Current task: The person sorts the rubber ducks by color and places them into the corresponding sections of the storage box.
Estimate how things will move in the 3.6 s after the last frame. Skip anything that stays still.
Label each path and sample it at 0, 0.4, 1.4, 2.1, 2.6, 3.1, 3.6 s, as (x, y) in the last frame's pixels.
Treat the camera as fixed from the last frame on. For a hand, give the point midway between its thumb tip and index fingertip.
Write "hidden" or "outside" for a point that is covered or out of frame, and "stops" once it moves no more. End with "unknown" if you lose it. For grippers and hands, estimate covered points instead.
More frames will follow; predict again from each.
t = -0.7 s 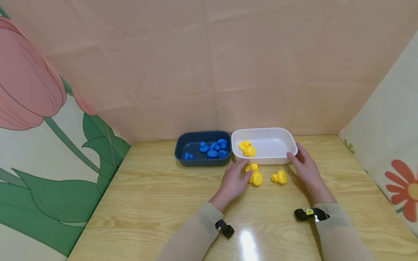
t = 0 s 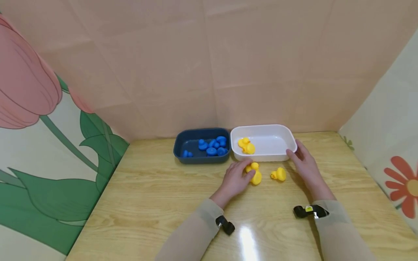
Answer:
yellow rubber duck: (256, 178) (255, 181) (253, 181) (254, 182) (251, 174) (251, 163) (254, 153)
left hand: (261, 165) (265, 167) (262, 178) (261, 181) (260, 173) (259, 162) (262, 154)

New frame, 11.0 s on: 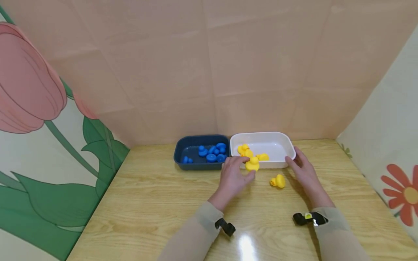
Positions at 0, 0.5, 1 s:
yellow rubber duck: (252, 165) (250, 154) (251, 148)
left hand: (260, 166) (259, 155) (259, 149)

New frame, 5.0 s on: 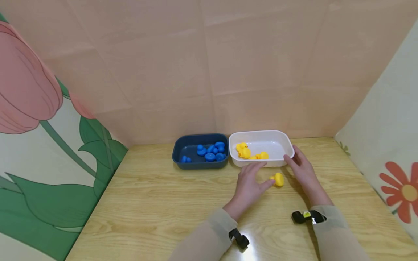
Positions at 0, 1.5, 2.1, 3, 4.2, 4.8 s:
yellow rubber duck: (278, 180) (277, 179) (277, 180) (273, 175) (258, 150) (257, 140)
left hand: (279, 171) (288, 179) (288, 179) (283, 174) (269, 149) (266, 139)

